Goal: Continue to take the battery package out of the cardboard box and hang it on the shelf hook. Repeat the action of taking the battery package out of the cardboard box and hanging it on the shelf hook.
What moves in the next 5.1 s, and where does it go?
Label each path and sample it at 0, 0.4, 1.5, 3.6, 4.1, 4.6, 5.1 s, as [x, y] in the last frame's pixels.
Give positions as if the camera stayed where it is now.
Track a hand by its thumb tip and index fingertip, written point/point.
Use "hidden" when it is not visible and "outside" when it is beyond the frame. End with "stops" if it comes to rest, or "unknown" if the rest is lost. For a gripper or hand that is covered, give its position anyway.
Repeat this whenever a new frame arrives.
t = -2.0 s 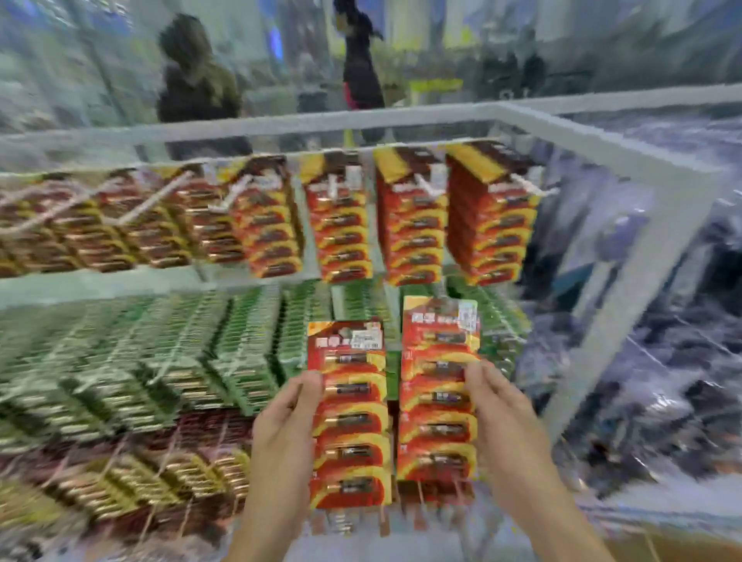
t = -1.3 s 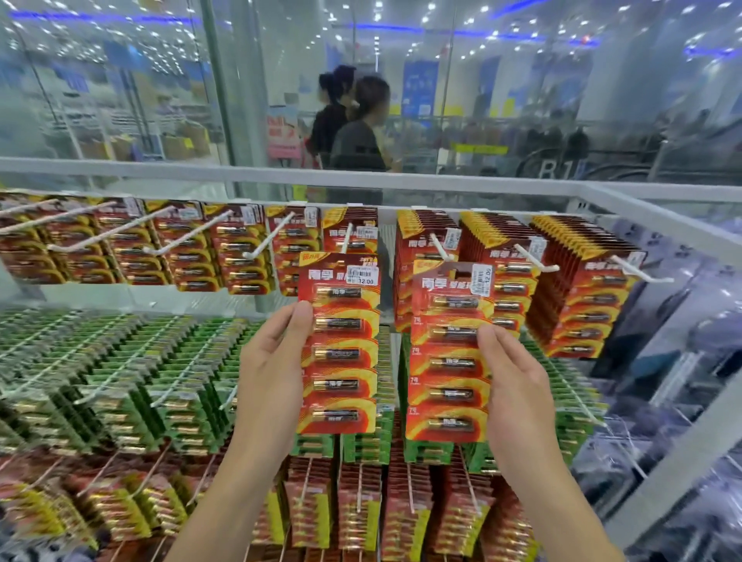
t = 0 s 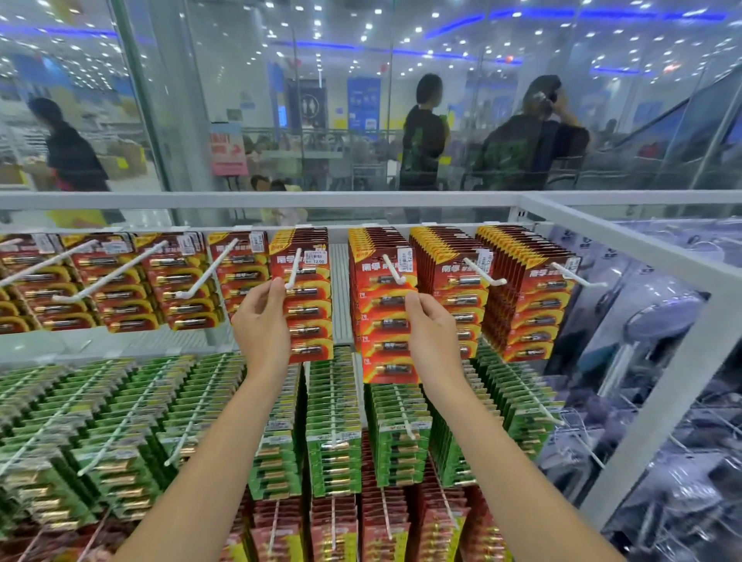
red five-battery pack: [301, 304] [314, 292] stops
red five-battery pack: hidden hidden hidden outside outside [586, 533] [384, 467]
red five-battery pack: hidden hidden hidden outside outside outside [479, 458]
left hand: [276, 278]/[287, 282] [270, 301]/[279, 300] outside outside outside [584, 499]/[578, 492] [354, 438]/[361, 425]
right hand: [409, 285]/[386, 301] [426, 319]/[408, 325] outside outside outside outside/[712, 546] [506, 438]/[477, 433]

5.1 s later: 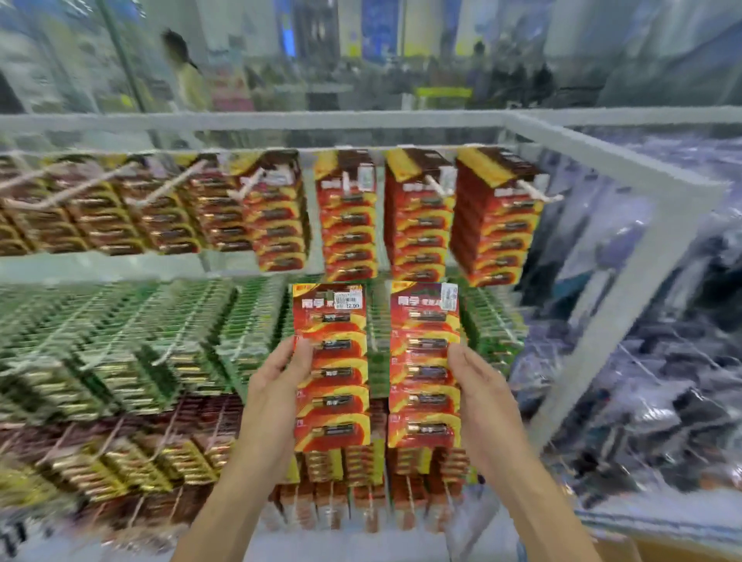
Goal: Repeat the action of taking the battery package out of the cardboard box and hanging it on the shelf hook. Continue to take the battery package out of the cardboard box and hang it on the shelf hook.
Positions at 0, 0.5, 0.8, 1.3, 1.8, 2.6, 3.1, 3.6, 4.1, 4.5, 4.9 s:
red five-battery pack: [332, 366] [182, 266] [178, 248] [244, 211] [252, 211] [248, 190] stops
red five-battery pack: [424, 364] [389, 325] [395, 330] [436, 287] [444, 268] [426, 227] stops
left hand: [301, 339]/[314, 331] [215, 258]/[241, 253] [210, 243]/[229, 238] [247, 207]/[259, 207] [245, 207]/[251, 209] [257, 284]/[265, 277] [521, 446]/[533, 448] outside outside outside outside
right hand: [446, 345]/[423, 342] [407, 294]/[390, 293] [413, 296]/[397, 296] [460, 256]/[437, 264] [468, 233]/[444, 239] [491, 294]/[476, 294] outside outside outside outside unknown

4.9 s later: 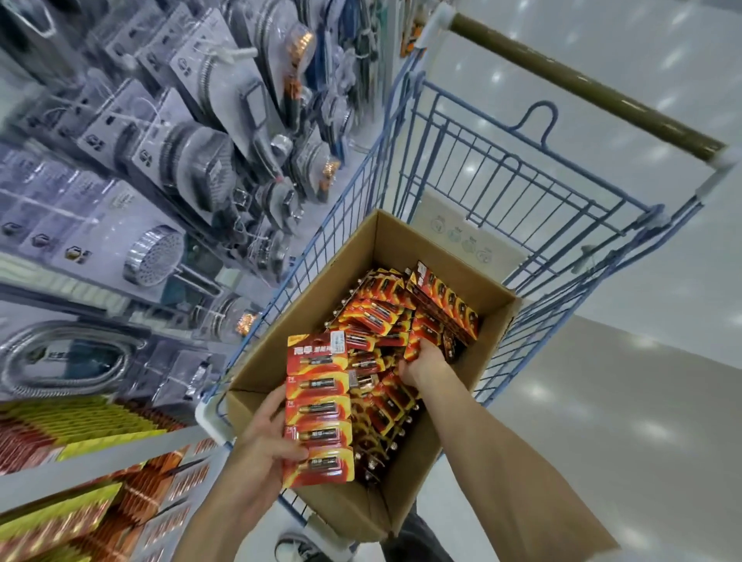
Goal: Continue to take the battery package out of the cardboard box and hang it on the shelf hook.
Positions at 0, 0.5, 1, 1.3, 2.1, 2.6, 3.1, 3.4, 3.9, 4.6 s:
red five-battery pack: [319, 408] [281, 418] [123, 537] outside hidden hidden hidden hidden hidden hidden
red five-battery pack: hidden [411, 345] [271, 426] outside hidden hidden hidden hidden hidden hidden
left hand: [317, 464]/[309, 388] [268, 414]/[271, 392] [72, 544]/[103, 502] outside unknown

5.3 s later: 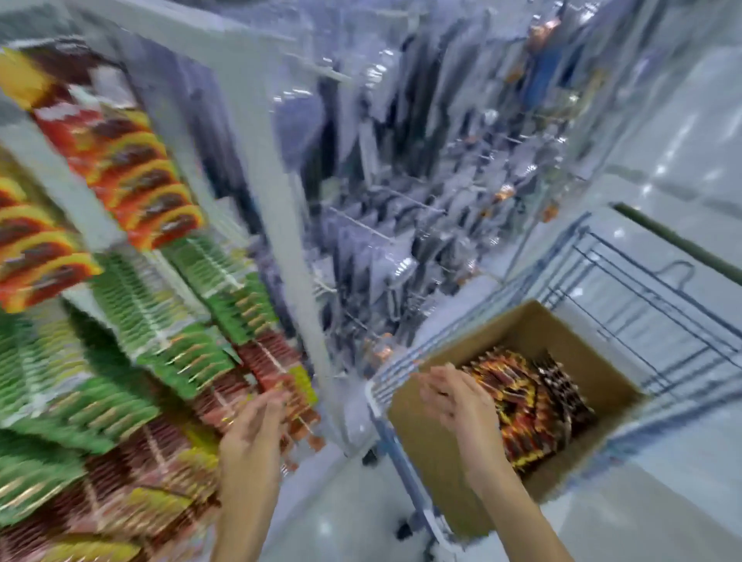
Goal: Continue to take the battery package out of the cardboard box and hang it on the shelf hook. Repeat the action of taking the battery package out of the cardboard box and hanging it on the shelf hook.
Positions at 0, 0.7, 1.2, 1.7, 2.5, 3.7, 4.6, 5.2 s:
red five-battery pack: hidden hidden [498, 376] [507, 392] [498, 387] [442, 365] outside outside
red five-battery pack: hidden hidden hidden hidden [570, 363] [545, 320] [114, 404] outside
left hand: [287, 398]/[299, 393] [513, 373]/[522, 381] [512, 376]/[487, 382] [513, 409]/[498, 401] [526, 419]/[491, 399] [442, 369]/[437, 362] outside outside
right hand: [451, 372]/[437, 378] [618, 417]/[599, 422] [601, 408]/[587, 410] [582, 396]/[573, 398] [586, 376]/[574, 381] [549, 348]/[545, 334] [145, 436]/[154, 390] outside/[19, 370]

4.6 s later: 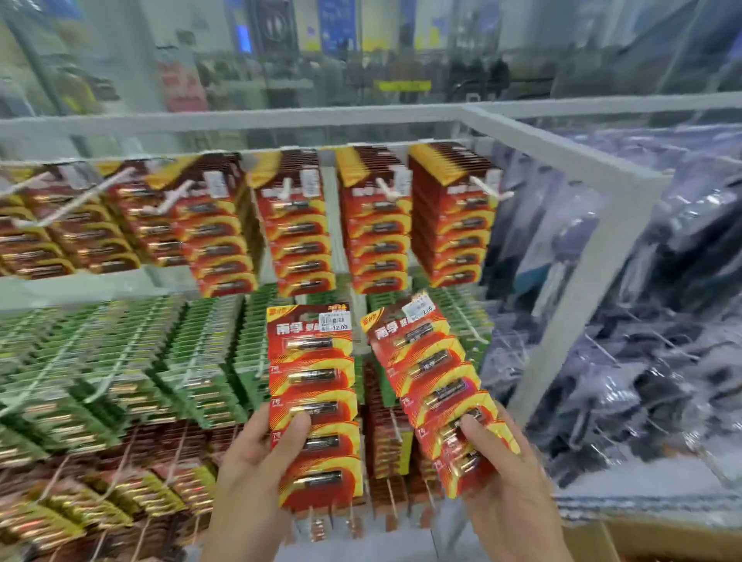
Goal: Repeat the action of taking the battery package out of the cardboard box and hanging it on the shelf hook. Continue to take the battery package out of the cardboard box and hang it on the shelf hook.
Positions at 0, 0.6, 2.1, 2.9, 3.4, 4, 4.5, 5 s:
red five-battery pack: [314, 406] [126, 332] [185, 247] [187, 245] [192, 243] stops
red five-battery pack: [438, 392] [343, 345] [404, 282] [391, 257] [378, 238] stops
left hand: [301, 421]/[302, 390] [142, 341]/[165, 321] [190, 254]/[202, 252] [189, 255]/[199, 252] [191, 305]/[196, 304] [421, 446]/[435, 445] outside outside
right hand: [449, 426]/[436, 393] [327, 382]/[366, 334] [407, 312]/[419, 285] [394, 279]/[401, 267] [398, 313]/[399, 308] [594, 494]/[577, 501] outside outside

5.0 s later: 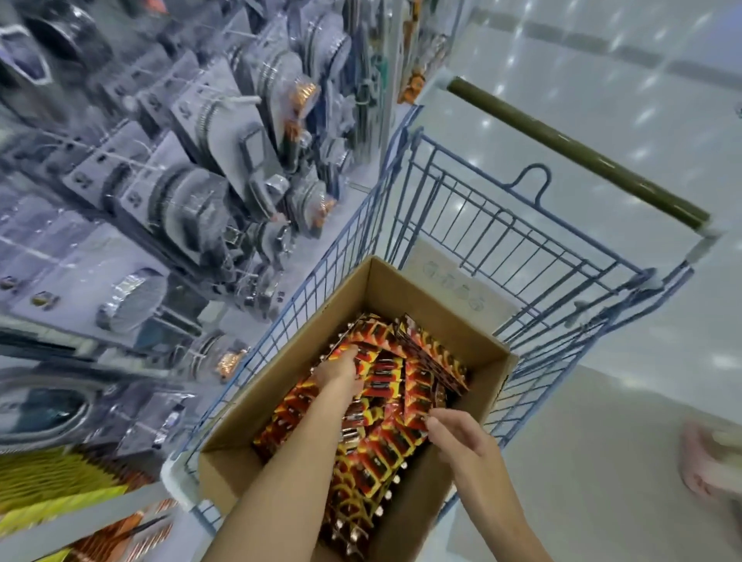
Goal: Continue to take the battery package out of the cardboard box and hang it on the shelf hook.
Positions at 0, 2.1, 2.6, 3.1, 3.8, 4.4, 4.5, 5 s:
red five-battery pack: hidden [343, 403] [320, 446] outside hidden hidden hidden hidden
right hand: [427, 414]/[423, 413] [342, 436]/[356, 417] [315, 473]/[327, 425] outside unknown

